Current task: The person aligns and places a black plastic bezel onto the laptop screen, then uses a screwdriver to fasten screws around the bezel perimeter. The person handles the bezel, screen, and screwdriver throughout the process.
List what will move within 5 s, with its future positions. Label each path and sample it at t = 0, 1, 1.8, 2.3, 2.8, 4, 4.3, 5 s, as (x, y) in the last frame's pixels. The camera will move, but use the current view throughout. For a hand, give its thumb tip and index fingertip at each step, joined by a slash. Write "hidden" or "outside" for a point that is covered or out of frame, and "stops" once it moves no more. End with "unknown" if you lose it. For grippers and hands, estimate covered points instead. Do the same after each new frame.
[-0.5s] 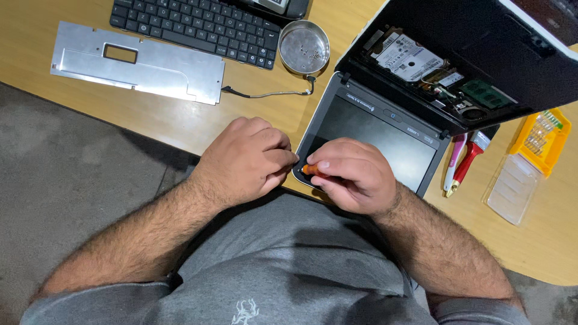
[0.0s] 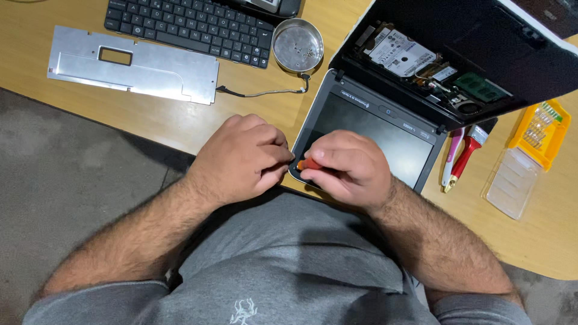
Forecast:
left hand: (288, 163)/(286, 158) (312, 174)/(302, 158) (313, 165)/(313, 168) (310, 162)/(316, 164) (311, 175)/(313, 165) (317, 177)/(322, 164) (313, 180)/(308, 161) (283, 120)/(290, 116)
right hand: (305, 172)/(311, 157) (296, 182)/(301, 161) (297, 172)/(304, 159) (301, 172)/(305, 164) (302, 178)/(308, 169) (313, 173)/(307, 167) (299, 179)/(310, 167) (303, 176)/(314, 166)

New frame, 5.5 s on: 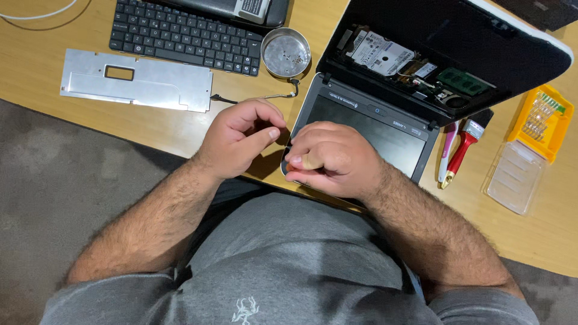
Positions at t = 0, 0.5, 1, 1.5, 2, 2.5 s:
red and orange screwdriver: (293, 167) (293, 167) (294, 167) (307, 169) (520, 226) (495, 200)
left hand: (278, 130)/(282, 126) (281, 131)/(284, 127) (282, 134)/(284, 129) (301, 145)/(302, 130) (305, 158)/(311, 139) (304, 159)/(310, 141)
right hand: (285, 173)/(291, 167) (285, 173)/(292, 167) (285, 174)/(292, 169) (300, 179)/(304, 170) (509, 230)/(536, 241) (495, 204)/(497, 198)

